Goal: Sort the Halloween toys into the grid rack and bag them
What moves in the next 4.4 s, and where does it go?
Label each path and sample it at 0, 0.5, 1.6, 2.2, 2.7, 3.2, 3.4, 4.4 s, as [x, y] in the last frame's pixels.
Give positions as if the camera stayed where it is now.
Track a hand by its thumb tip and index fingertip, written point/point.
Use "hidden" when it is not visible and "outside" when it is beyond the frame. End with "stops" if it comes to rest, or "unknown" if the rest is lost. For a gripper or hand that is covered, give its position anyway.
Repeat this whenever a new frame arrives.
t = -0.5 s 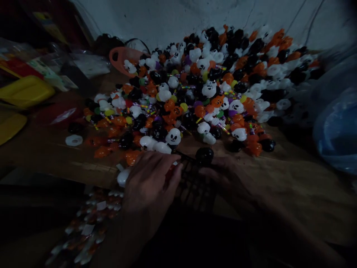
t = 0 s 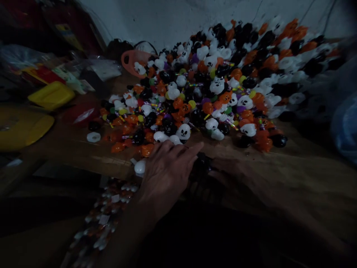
black round-headed toy: [202, 163] [199, 160] [197, 146] [189, 158] [184, 153] [187, 150] [189, 148] [188, 154]
left hand: [193, 157]/[201, 143] [191, 155]/[197, 147] [179, 153]/[184, 137] [178, 154]/[180, 137] [183, 157]/[188, 138] [198, 160]/[195, 140] [192, 156]/[191, 142] [183, 149]/[184, 131]
right hand: [213, 173]/[206, 174] [212, 171]/[208, 174] [192, 157]/[189, 159] [192, 165]/[190, 163] [188, 163]/[188, 162] unknown

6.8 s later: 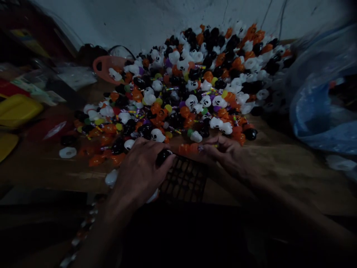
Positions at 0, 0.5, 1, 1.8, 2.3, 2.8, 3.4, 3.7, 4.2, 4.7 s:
black grid rack: [184, 180] [184, 180] [184, 180] [184, 180] [184, 180] [184, 180] [184, 180] [184, 180] [184, 180] [170, 192]
orange Halloween figure toy: [190, 149] [183, 153] [189, 159] [184, 142] [178, 136] [169, 145] [154, 121] stops
left hand: [172, 156]/[170, 149] [170, 154]/[168, 150] [171, 155]/[168, 151] [169, 155]/[167, 150] [168, 156]/[167, 148] [169, 157]/[165, 129] [152, 187]/[143, 160] [169, 153]/[174, 133] [176, 161]/[176, 134] [141, 205]/[80, 189]
right hand: [206, 145]/[206, 147] [199, 161]/[194, 159] [200, 162]/[205, 162] [180, 154]/[177, 153] [176, 151]/[172, 151] [175, 155]/[169, 154] [173, 156]/[168, 153] [172, 156]/[166, 154] [172, 159]/[169, 160] [164, 167]/[147, 155]

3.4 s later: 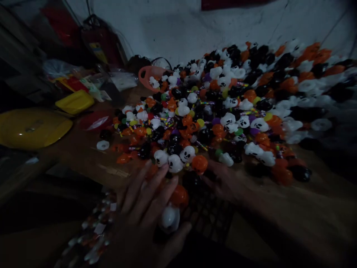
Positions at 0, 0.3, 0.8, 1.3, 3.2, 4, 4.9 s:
black grid rack: [208, 212] [208, 212] [208, 212] [197, 220] [192, 178] [205, 172] [218, 178]
left hand: [178, 211]/[178, 180] [202, 177]/[211, 154] [209, 188]/[214, 156] [162, 227]/[115, 193] [169, 183]/[147, 168] [165, 183]/[155, 165] [151, 199]/[152, 186]
right hand: [200, 176]/[194, 170] [199, 176]/[192, 171] [199, 179]/[194, 179] [196, 192]/[182, 175] [209, 179]/[204, 179] [208, 126]/[204, 127] [216, 191]/[211, 186]

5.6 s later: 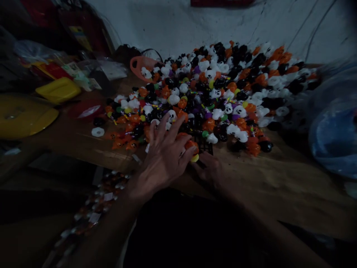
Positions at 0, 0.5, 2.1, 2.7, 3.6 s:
toy with green collar: hidden hidden [214, 140] [204, 138] hidden
left hand: [192, 149]/[192, 141] [198, 162]/[195, 146] [197, 157]/[196, 140] [193, 160]/[196, 149] [192, 157]/[194, 138]
right hand: [192, 162]/[193, 165] [192, 164]/[189, 159] [210, 144]/[205, 147] [210, 135]/[208, 137] [193, 154]/[184, 149]

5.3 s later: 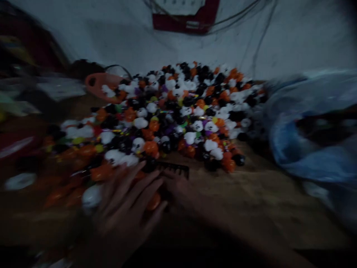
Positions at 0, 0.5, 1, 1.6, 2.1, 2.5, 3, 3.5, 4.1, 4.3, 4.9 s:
white skull toy: hidden hidden [202, 152] [198, 185] [185, 190] [183, 186] [180, 182] [165, 175] [163, 182] [162, 184] [161, 180]
right hand: [160, 196]/[150, 187] [206, 153]/[200, 153] [211, 149]/[199, 149] [200, 167]/[195, 171] [202, 177]/[196, 179] unknown

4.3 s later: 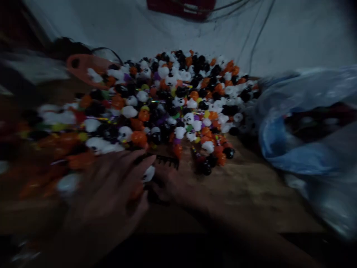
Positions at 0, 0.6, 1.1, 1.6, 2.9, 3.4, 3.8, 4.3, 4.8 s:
white skull toy: [148, 173] [149, 169] [150, 170] [144, 171] hidden hidden [147, 172] [142, 173] [140, 171]
orange jack-o'-lantern toy: hidden hidden hidden hidden [225, 153] [222, 150] [200, 156] [170, 152] [167, 146]
left hand: [148, 185]/[158, 159] [151, 174]/[156, 158] [151, 173]/[157, 160] [143, 178]/[151, 160] unknown
right hand: [152, 184]/[145, 178] [152, 183]/[148, 177] [205, 151]/[201, 150] [191, 155]/[187, 156] [181, 171]/[173, 166] [224, 145]/[217, 144] [208, 163]/[201, 161] [168, 166]/[167, 168] [156, 162]/[155, 163]

